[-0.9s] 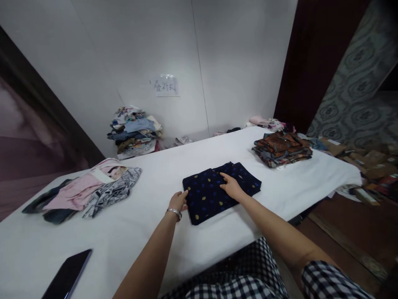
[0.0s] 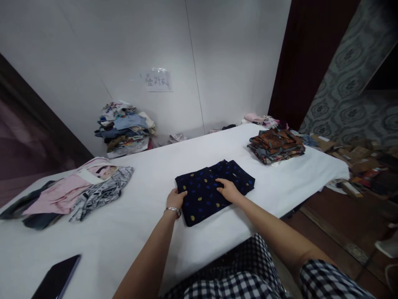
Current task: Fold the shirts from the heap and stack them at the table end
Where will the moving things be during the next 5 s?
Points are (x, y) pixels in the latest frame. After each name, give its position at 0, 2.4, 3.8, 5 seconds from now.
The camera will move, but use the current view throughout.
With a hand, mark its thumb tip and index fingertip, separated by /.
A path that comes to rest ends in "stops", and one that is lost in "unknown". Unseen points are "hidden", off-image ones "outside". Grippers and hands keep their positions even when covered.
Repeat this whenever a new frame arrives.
navy shirt with yellow and blue spots: (210, 190) (201, 211) (200, 210) (185, 197)
left hand: (188, 192)/(186, 190) (179, 202)/(179, 205) (200, 215)/(193, 199) (172, 195)/(170, 191)
right hand: (218, 188)/(214, 180) (219, 192)/(220, 186) (202, 219)/(201, 200) (206, 194)/(210, 174)

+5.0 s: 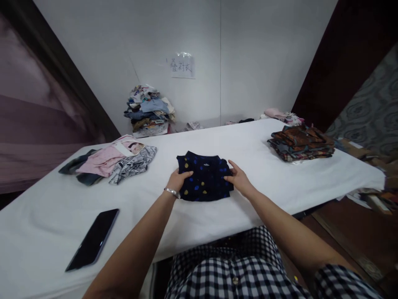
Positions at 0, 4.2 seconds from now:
left hand: (194, 174)/(191, 170) (186, 198)/(186, 201)
right hand: (224, 177)/(228, 161) (244, 169)/(242, 167)

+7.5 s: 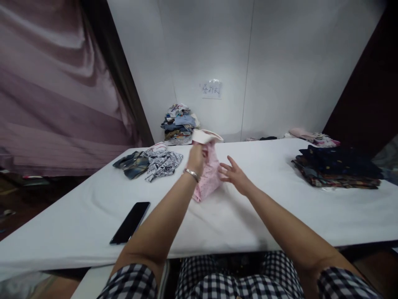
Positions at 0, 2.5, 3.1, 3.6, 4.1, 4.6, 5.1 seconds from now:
pink dotted shirt: hidden (216, 184) (205, 185) (207, 177) (214, 179) (221, 178) (229, 180)
right hand: (224, 169)/(227, 157) (263, 182)/(258, 171) (221, 178)/(221, 180) (231, 150)/(230, 149) unknown

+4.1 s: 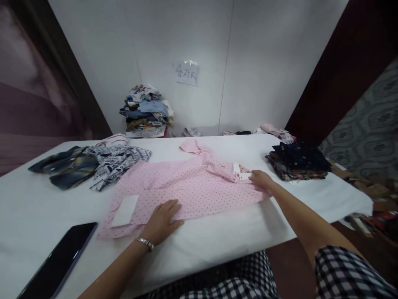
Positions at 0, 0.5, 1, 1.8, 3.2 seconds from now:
pink dotted shirt: (190, 189) (194, 188) (204, 188) (207, 187) (199, 187)
left hand: (181, 221)/(182, 207) (178, 209)/(178, 203) (196, 205)/(197, 195) (165, 197)/(163, 192) (158, 193)/(155, 189)

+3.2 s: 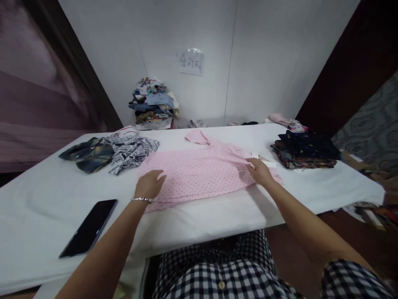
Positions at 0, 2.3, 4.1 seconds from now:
pink dotted shirt: (202, 172) (206, 172) (201, 186)
left hand: (165, 176)/(163, 173) (181, 183)/(180, 173) (159, 237)/(161, 238)
right hand: (246, 165)/(243, 161) (279, 169)/(280, 157) unknown

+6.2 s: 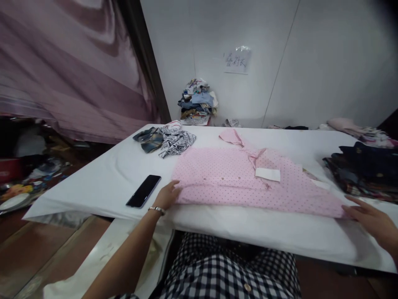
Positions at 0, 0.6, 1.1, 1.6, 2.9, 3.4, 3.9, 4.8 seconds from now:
pink dotted shirt: (246, 179) (239, 180) (232, 175) (231, 175) (221, 174) (223, 174) (230, 176) (223, 177)
left hand: (180, 186)/(178, 181) (199, 183)/(200, 182) (192, 178)/(186, 182) (195, 177)/(189, 180) unknown
right hand: (344, 207)/(342, 198) (331, 199)/(334, 195) (319, 193)/(319, 189) (317, 182)/(319, 178) (307, 163)/(305, 164) (331, 190)/(331, 184) (319, 191)/(315, 182) (282, 147)/(281, 147)

